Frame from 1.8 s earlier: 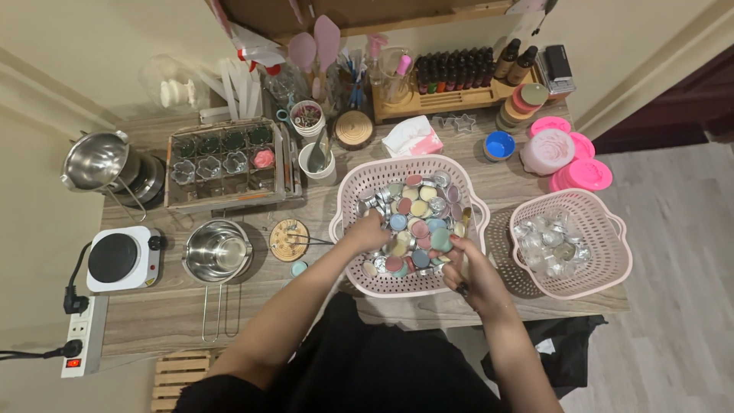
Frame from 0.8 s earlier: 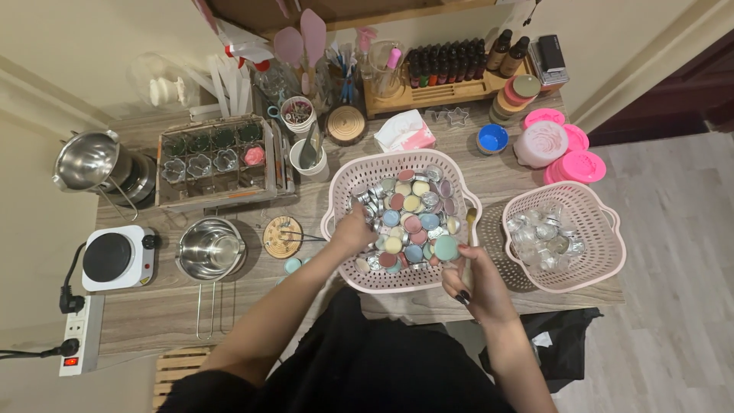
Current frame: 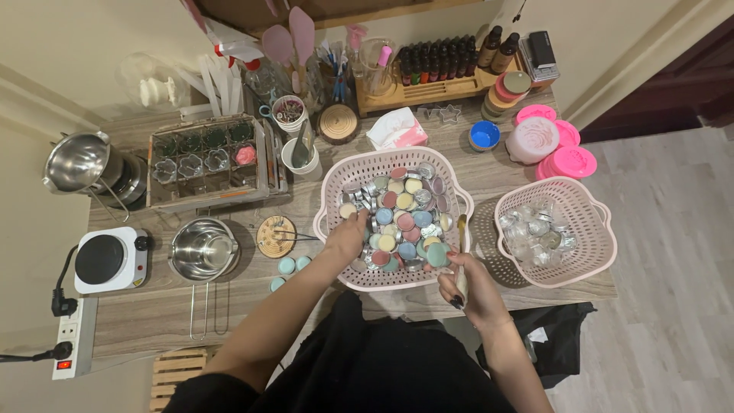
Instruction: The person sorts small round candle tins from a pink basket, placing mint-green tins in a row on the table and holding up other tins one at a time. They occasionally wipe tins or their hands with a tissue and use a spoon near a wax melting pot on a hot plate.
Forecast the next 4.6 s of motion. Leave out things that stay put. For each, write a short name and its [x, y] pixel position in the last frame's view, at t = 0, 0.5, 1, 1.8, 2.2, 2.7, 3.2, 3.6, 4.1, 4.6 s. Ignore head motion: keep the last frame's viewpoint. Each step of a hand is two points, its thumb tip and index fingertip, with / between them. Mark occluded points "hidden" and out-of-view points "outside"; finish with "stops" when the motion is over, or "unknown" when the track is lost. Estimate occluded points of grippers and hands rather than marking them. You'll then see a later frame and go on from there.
small gold spoon: [462, 243] [462, 245] [453, 244] [332, 272] [286, 282] hidden hidden hidden hidden hidden
sage-green candle tin: [438, 255] [437, 258] [433, 256] [306, 305] [304, 298] stops
left hand: [358, 241]/[364, 214] [376, 238]/[361, 217] [363, 232]/[361, 213] [271, 300]/[263, 302] [276, 315]/[275, 310] [265, 300]/[264, 303] [381, 265]/[377, 245] [363, 252]/[361, 227] [378, 267]/[365, 228] [384, 266]/[369, 238]
right hand: [454, 255]/[428, 264] [454, 260]/[433, 261] [445, 256]/[423, 248] [300, 320]/[298, 296] [299, 311]/[295, 286] [299, 294]/[301, 271] [438, 234]/[442, 228] [441, 245]/[444, 243] [421, 244]/[424, 238] [430, 246]/[431, 241]

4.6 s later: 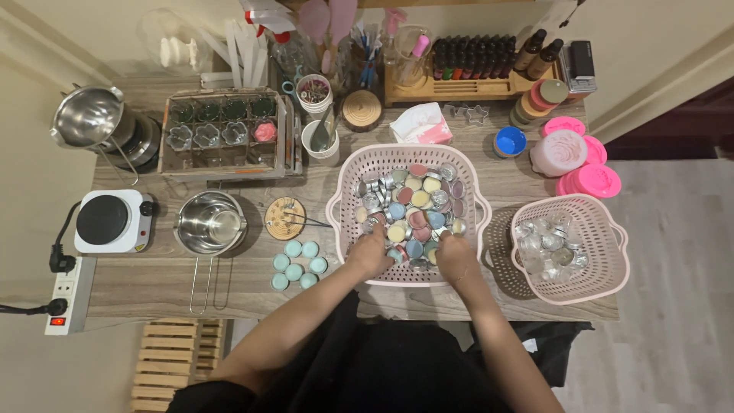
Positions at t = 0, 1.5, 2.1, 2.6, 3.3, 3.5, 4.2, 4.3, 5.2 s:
left hand: [390, 261]/[378, 232] [341, 242]/[336, 223] [368, 235]/[369, 204] [362, 185]/[365, 172] [372, 174]/[372, 163] [398, 193]/[397, 171] [390, 208]/[397, 185] [413, 220]/[416, 197] [412, 210]/[405, 180]
right hand: [440, 247]/[441, 241] [456, 236]/[452, 236] [470, 258]/[465, 256] [455, 267]/[452, 263] [455, 265]/[454, 261] [450, 266]/[452, 260] [448, 252]/[440, 249] [451, 245]/[442, 242] [463, 251]/[456, 247]

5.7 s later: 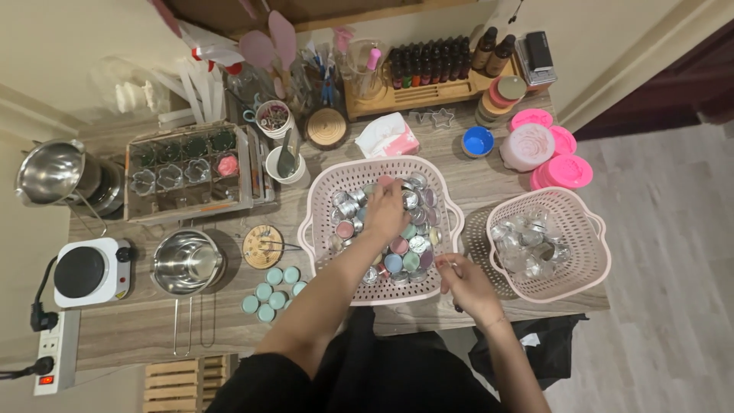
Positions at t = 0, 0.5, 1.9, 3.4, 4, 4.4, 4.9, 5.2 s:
mint-green candle tin: hidden hidden hidden [248, 330] [263, 324] stops
rose-pink candle tin: hidden hidden hidden hidden hidden [365, 237] [328, 235] [314, 248]
left hand: [405, 214]/[399, 182] [392, 215]/[395, 190] [406, 207]/[390, 190] [263, 330]/[225, 328] [399, 261]/[397, 234] [363, 235]/[368, 232] [314, 233]/[334, 224] [300, 249]/[322, 241]
right hand: [441, 266]/[436, 261] [442, 268]/[437, 264] [443, 273]/[437, 267] [405, 268]/[408, 262] [449, 267]/[448, 262] [440, 264]/[433, 266] [407, 256]/[412, 243] [404, 259]/[412, 240]

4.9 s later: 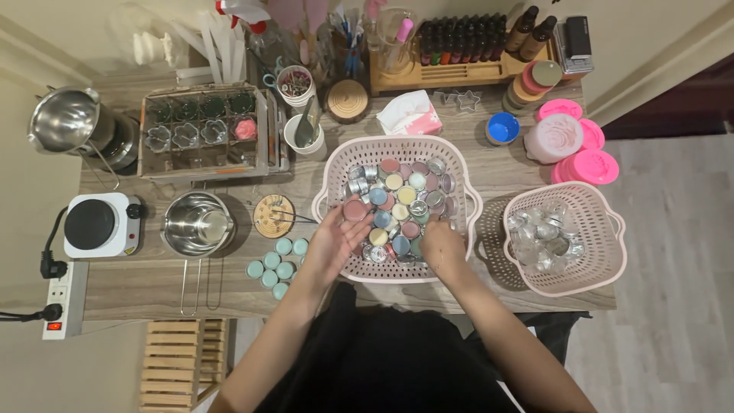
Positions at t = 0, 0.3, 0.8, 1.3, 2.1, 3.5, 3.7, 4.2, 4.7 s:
small gold spoon: hidden hidden [441, 218] hidden hidden [456, 199] hidden hidden hidden
rose-pink candle tin: [354, 210] [339, 222] [385, 234] [358, 231] hidden [348, 242] hidden hidden hidden
purple candle tin: hidden hidden [416, 233] [357, 245] hidden hidden hidden hidden hidden
blue candle tin: [400, 244] [400, 244] [400, 244] [400, 244] [366, 242] [350, 257] [375, 261] hidden hidden
purple candle tin: hidden hidden hidden hidden hidden [426, 222] [392, 244] [345, 272] [340, 269]
left hand: [340, 206]/[360, 199] [325, 221]/[347, 215] [369, 226]/[397, 223] [346, 225]/[366, 220] [350, 225]/[373, 221] [337, 232]/[359, 224] [364, 233]/[385, 228] [345, 236]/[360, 235] [339, 235]/[355, 233]
right hand: [428, 239]/[434, 226] [426, 241]/[435, 224] [431, 233]/[413, 237] [425, 213]/[430, 209] [373, 259]/[375, 244] [435, 221]/[432, 222] [405, 236]/[401, 230] [423, 219]/[431, 216] [419, 228]/[419, 211]

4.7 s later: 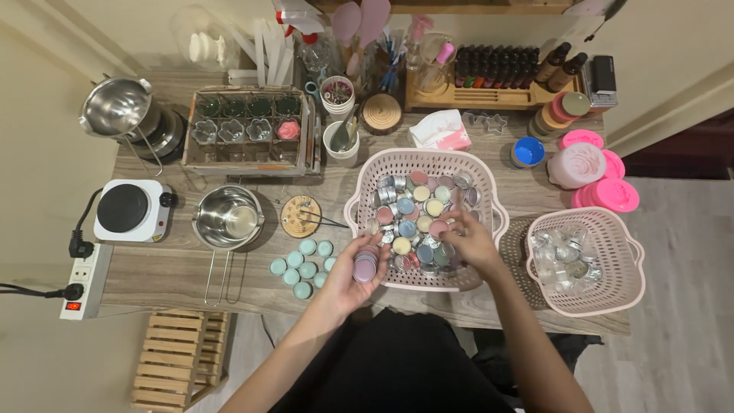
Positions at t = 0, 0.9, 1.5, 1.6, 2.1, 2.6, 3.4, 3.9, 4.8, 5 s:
rose-pink candle tin: [438, 229] [369, 249] [400, 254] [393, 254] [373, 242] [383, 234] [357, 235] [347, 243] stops
yellow candle tin: hidden hidden [409, 232] [401, 234] [378, 219] hidden hidden hidden hidden hidden
purple candle tin: hidden hidden hidden hidden hidden [399, 204] [363, 211] [352, 217] stops
left hand: [366, 236]/[381, 236] [374, 216]/[386, 219] [410, 213]/[421, 223] [407, 214]/[415, 223] [378, 201]/[384, 206] [389, 187]/[401, 192] [356, 192]/[365, 194] [344, 199]/[354, 198] stops
right hand: [442, 236]/[441, 220] [445, 230]/[452, 219] [428, 218]/[427, 207] [439, 197]/[449, 185] [458, 193]/[468, 186] [403, 225]/[404, 213] [439, 233]/[470, 210] [416, 227]/[431, 210] [413, 213]/[430, 201] [438, 200]/[461, 194]

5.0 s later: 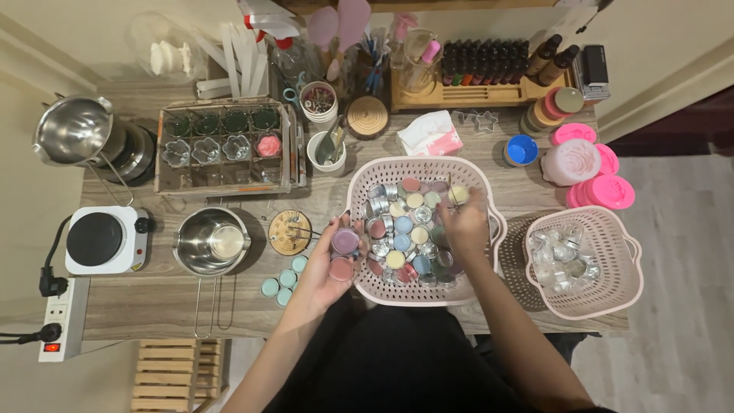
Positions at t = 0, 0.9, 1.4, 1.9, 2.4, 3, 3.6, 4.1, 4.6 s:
small gold spoon: hidden hidden [456, 194] [461, 196] [461, 204] [461, 215] hidden hidden hidden
rose-pink candle tin: [341, 270] [328, 271] [330, 273] [334, 276] [363, 278] [352, 274] hidden hidden hidden
purple candle tin: [345, 241] [329, 242] [332, 246] [337, 250] [375, 254] [356, 248] [425, 216] hidden hidden
yellow candle tin: [459, 195] [441, 197] [441, 197] [441, 197] [441, 197] [441, 197] hidden hidden hidden
pale pink candle tin: hidden hidden [432, 209] [427, 209] [396, 236] [376, 231] [441, 214] hidden hidden
left hand: [335, 222]/[346, 219] [317, 223]/[331, 220] [322, 228]/[335, 224] [329, 230]/[342, 228] [374, 233]/[392, 238] [358, 229]/[373, 229] [425, 200]/[436, 205] [430, 195]/[435, 198] [390, 199]/[392, 187]
right hand: [435, 207]/[457, 199] [408, 221]/[431, 206] [440, 207]/[434, 215] [432, 220]/[427, 212] [396, 253]/[406, 222] [437, 227]/[424, 232] [495, 248]/[488, 242] [505, 255]/[498, 250] [485, 254]/[479, 245]

